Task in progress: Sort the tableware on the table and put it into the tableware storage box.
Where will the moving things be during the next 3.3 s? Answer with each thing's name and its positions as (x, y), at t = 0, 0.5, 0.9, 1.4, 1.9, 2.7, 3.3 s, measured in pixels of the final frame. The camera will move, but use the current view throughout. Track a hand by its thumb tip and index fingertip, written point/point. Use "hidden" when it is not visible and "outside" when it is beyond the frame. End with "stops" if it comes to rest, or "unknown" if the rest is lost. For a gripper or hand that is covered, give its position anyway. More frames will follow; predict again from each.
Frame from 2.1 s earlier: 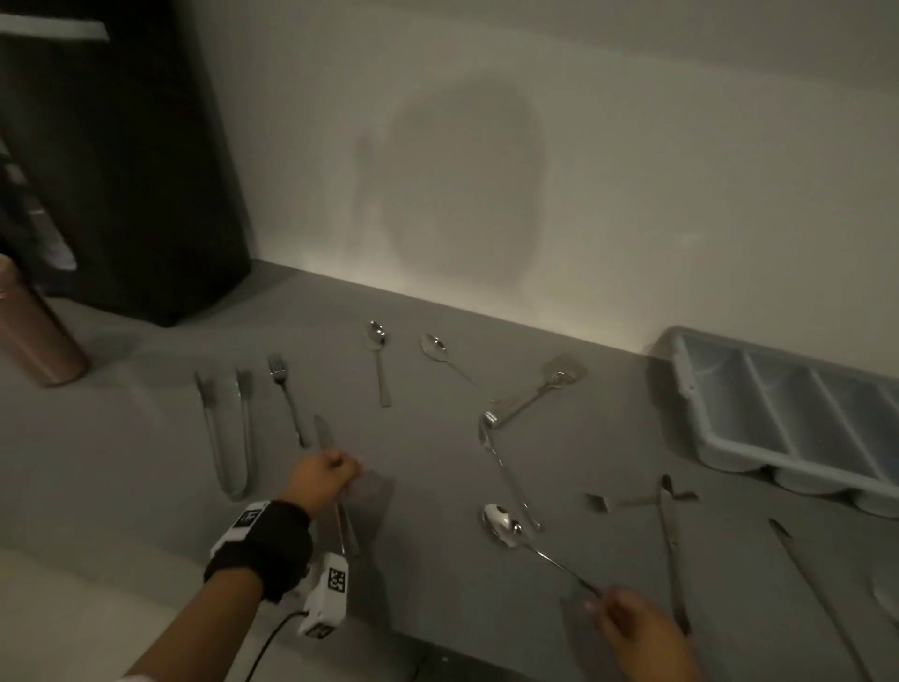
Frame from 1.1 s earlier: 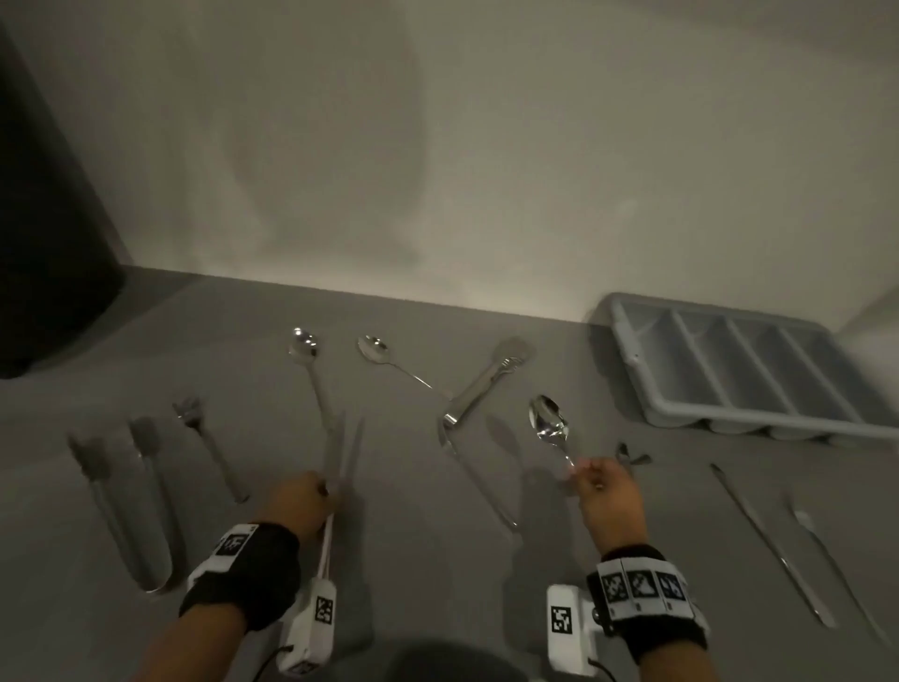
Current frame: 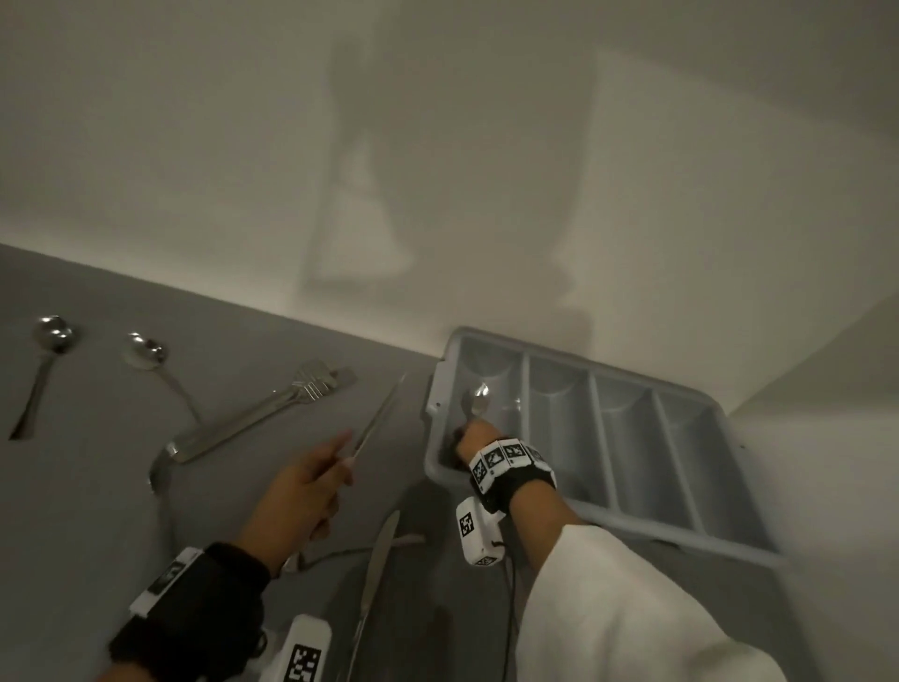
metal table knife: (348, 458) (556, 424) (552, 438) (559, 447) stops
metal fork: outside outside outside (632, 657) (631, 455) hidden hidden
wide-tipped metal serving tongs: (253, 415) (253, 415) (253, 415) (253, 415) (253, 415) (253, 415) (270, 403)
left hand: (350, 458)/(363, 446) (579, 436)/(589, 435) (588, 454)/(569, 455) (587, 525)/(595, 526) (422, 607)/(420, 615) (231, 502)/(233, 511) outside
right hand: (459, 436)/(457, 435) (635, 625)/(618, 611) outside (631, 664)/(633, 677) (631, 475)/(632, 470) (497, 432)/(490, 423) (174, 414)/(179, 438)

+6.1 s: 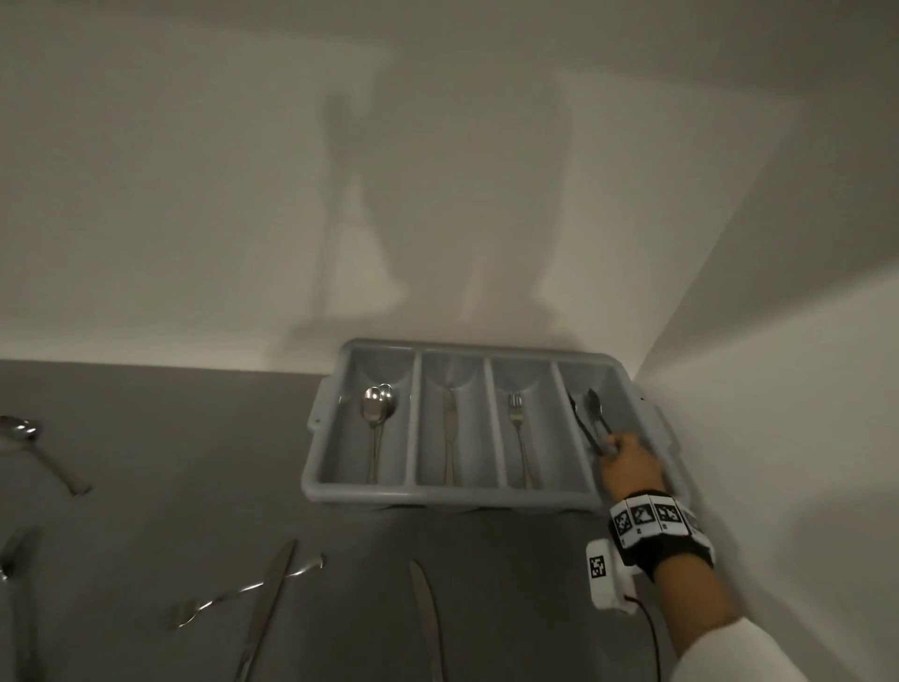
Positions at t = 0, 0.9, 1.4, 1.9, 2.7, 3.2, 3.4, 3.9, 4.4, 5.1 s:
metal fork: outside outside outside outside (71, 500) (467, 509) (546, 485) (525, 433) stops
U-shaped metal tongs: outside outside outside outside outside (207, 415) (321, 411) (452, 404) (595, 422) (596, 431)

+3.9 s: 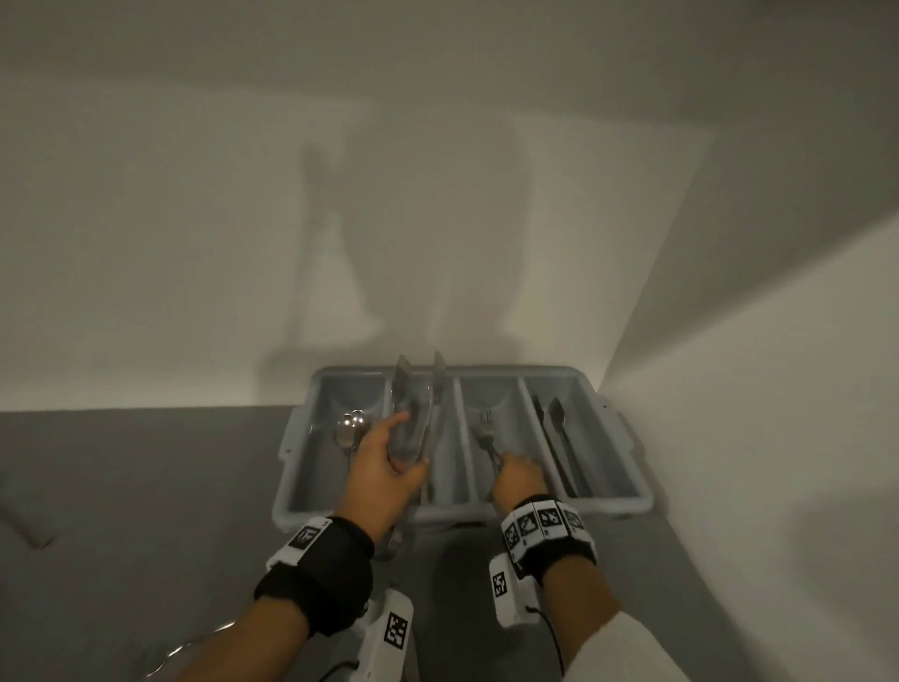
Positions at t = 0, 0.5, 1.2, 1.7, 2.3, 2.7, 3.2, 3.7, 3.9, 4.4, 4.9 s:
U-shaped metal tongs: (413, 426) (555, 434) (561, 444) (561, 444) (561, 444) (561, 444) (561, 444) (561, 444) (561, 444) (561, 444) hidden
metal table knife: (404, 652) (404, 652) (404, 652) (420, 674) (334, 571) (422, 439) (419, 460) hidden hidden hidden hidden
metal table knife: (237, 666) (237, 666) (237, 666) (237, 666) outside (131, 666) (317, 449) (422, 457) (419, 450) hidden hidden
metal fork: (190, 647) (190, 647) (190, 647) (190, 647) (190, 647) (190, 647) hidden hidden hidden (195, 645) (134, 615)
left hand: (426, 461)/(415, 416) (574, 431)/(557, 414) (531, 470)/(543, 457) outside outside outside (305, 465)/(319, 451) (444, 475)/(437, 477) (431, 462)/(437, 458) (8, 657)/(39, 638) outside
right hand: (496, 482)/(501, 465) (563, 543)/(558, 523) (572, 671)/(560, 658) outside (341, 630)/(344, 632) (416, 472)/(416, 453) (415, 483)/(411, 473) (513, 562)/(489, 555) (487, 572)/(467, 556) (235, 643)/(226, 610) (160, 626)/(150, 637)

